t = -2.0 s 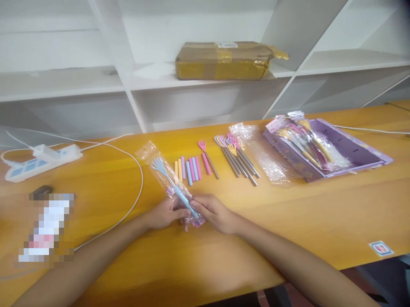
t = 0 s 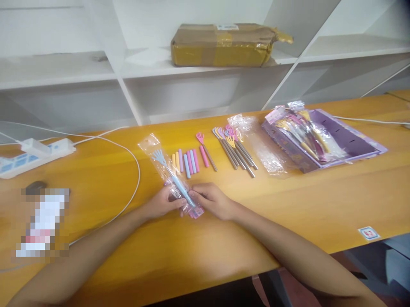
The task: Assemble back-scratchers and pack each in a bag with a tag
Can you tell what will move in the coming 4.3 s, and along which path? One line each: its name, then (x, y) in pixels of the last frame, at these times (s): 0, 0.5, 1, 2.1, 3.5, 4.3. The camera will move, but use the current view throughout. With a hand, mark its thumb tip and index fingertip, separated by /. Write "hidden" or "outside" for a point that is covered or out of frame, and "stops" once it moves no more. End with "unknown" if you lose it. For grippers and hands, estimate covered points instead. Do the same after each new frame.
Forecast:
blue back-scratcher in clear bag: (172, 176) (173, 177) (186, 232) (182, 249) (187, 247) (186, 248)
pink and purple paper tag: hidden hidden (202, 195) (195, 182) (189, 178) (183, 188)
left hand: (188, 201)/(187, 197) (188, 206)/(188, 202) (171, 214)/(179, 202) (174, 188)/(174, 199) (165, 198)/(186, 184) (157, 193)/(182, 185)
right hand: (190, 193)/(189, 208) (197, 185)/(199, 193) (177, 229)/(180, 225) (197, 191)/(207, 192) (195, 181)/(189, 175) (191, 190)/(186, 185)

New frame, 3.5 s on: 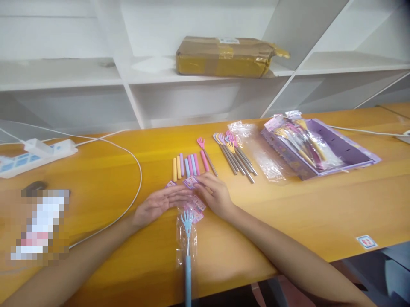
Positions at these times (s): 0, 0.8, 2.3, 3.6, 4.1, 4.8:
blue back-scratcher in clear bag: (188, 252) (187, 253) (187, 259) (195, 266) (377, 93) (301, 132)
pink and purple paper tag: (191, 182) (184, 192) (184, 201) (199, 210) outside (284, 109)
left hand: (167, 201)/(188, 188) (159, 196)/(184, 189) (180, 206)/(189, 198) (195, 252)/(202, 236) (189, 227)/(197, 236) (191, 221)/(193, 231)
right hand: (196, 185)/(191, 179) (192, 194)/(188, 189) (189, 209)/(186, 208) (190, 296)/(195, 283) (359, 106)/(336, 117) (302, 138)/(306, 137)

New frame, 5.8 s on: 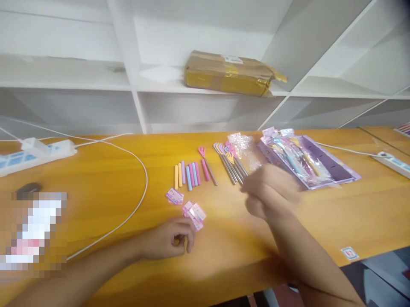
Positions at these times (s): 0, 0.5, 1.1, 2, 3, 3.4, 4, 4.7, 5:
telescopic metal rod with pink claw: (208, 165) (208, 165) (208, 165) (205, 163) (192, 168) (193, 161) (225, 151) (215, 146) (217, 142)
pink handle grip: (205, 171) (205, 171) (205, 171) (203, 166) (195, 155) (188, 167) (185, 172) (159, 174) (157, 167)
left hand: (183, 245)/(186, 252) (156, 188)/(160, 194) (155, 187)/(161, 186) (159, 192)/(162, 189) (199, 183)/(194, 163) (196, 176)/(190, 173) (187, 181)/(186, 190) (163, 181)/(169, 176) (157, 175)/(146, 186)
right hand: (231, 179)/(230, 186) (213, 190)/(212, 198) (213, 182)/(210, 190) (201, 168)/(207, 160) (187, 159)/(197, 158) (186, 151)/(191, 165) (261, 108)/(250, 129) (246, 115)/(249, 129) (252, 114)/(255, 129)

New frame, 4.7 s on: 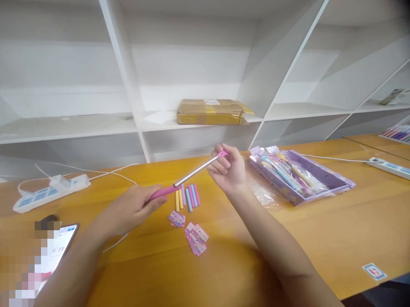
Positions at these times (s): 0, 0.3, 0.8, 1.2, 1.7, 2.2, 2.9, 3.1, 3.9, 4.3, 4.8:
telescopic metal rod with pink claw: (202, 167) (204, 164) (203, 164) (205, 165) (202, 166) (207, 167) (210, 163) (205, 162) (198, 173) (195, 179) (190, 171)
pink handle grip: (161, 194) (159, 188) (159, 185) (162, 184) (161, 185) (159, 181) (163, 181) (159, 179) (155, 183) (165, 187) (155, 177)
left hand: (163, 197)/(169, 195) (159, 193)/(151, 204) (157, 190)/(145, 201) (158, 191)/(146, 200) (159, 192)/(147, 200) (155, 187)/(155, 190) (160, 185)/(153, 196) (157, 182)/(151, 193) (151, 188)/(161, 180) (163, 190)/(171, 182) (148, 181)/(147, 178)
right hand: (219, 143)/(223, 153) (223, 143)/(227, 153) (224, 143)/(228, 152) (223, 143)/(229, 153) (221, 145)/(225, 155) (236, 144)/(236, 160) (238, 138)/(239, 153) (228, 142)/(236, 147) (227, 154)/(227, 165) (214, 165)/(217, 176) (208, 169)/(201, 166)

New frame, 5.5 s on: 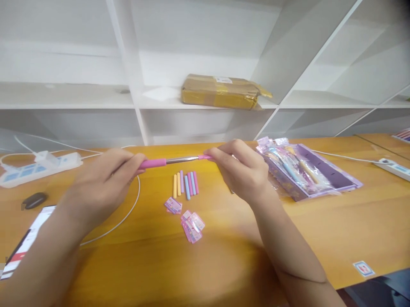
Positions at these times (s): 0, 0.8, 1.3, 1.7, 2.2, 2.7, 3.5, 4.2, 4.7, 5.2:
telescopic metal rod with pink claw: (190, 159) (189, 161) (188, 161) (181, 172) (176, 175) (179, 150) (196, 133) (206, 133) (207, 131) (179, 156)
pink handle grip: (149, 164) (152, 164) (153, 165) (150, 174) (159, 176) (129, 154) (85, 140) (96, 142) (116, 146) (155, 163)
left hand: (134, 165)/(137, 163) (143, 163)/(145, 163) (147, 170)/(156, 163) (153, 176)/(149, 176) (158, 181)/(161, 179) (130, 154)/(132, 149) (94, 138)/(90, 140) (99, 140)/(100, 142) (116, 146)/(116, 146) (158, 163)/(152, 169)
right hand: (215, 159)/(204, 160) (211, 162)/(197, 163) (208, 161)/(200, 161) (192, 172)/(193, 175) (185, 176)/(185, 178) (221, 145)/(212, 147) (289, 132)/(279, 129) (291, 131)/(287, 136) (278, 125)/(274, 127) (205, 157)/(204, 160)

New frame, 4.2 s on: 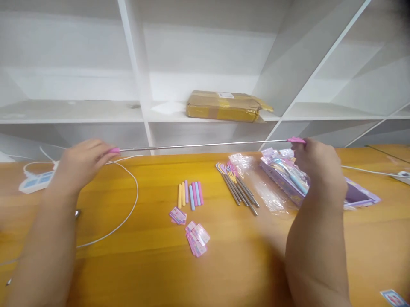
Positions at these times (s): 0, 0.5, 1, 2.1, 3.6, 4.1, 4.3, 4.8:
telescopic metal rod with pink claw: (211, 144) (212, 142) (185, 166) (185, 170) (184, 168) (200, 144) (217, 143) (209, 141)
pink handle grip: (111, 152) (128, 156) (162, 172) (162, 172) (163, 172) (123, 155) (110, 152) (109, 147)
left hand: (114, 150)/(114, 152) (129, 156)/(128, 156) (165, 172)/(160, 178) (167, 174)/(163, 173) (164, 176)/(163, 176) (124, 153)/(126, 154) (112, 153)/(116, 153) (113, 148)/(113, 150)
right hand: (296, 143)/(292, 148) (281, 138)/(278, 140) (210, 167)/(209, 170) (199, 173)/(208, 174) (209, 170)/(205, 170) (261, 141)/(255, 141) (288, 138)/(285, 135) (276, 143)/(271, 145)

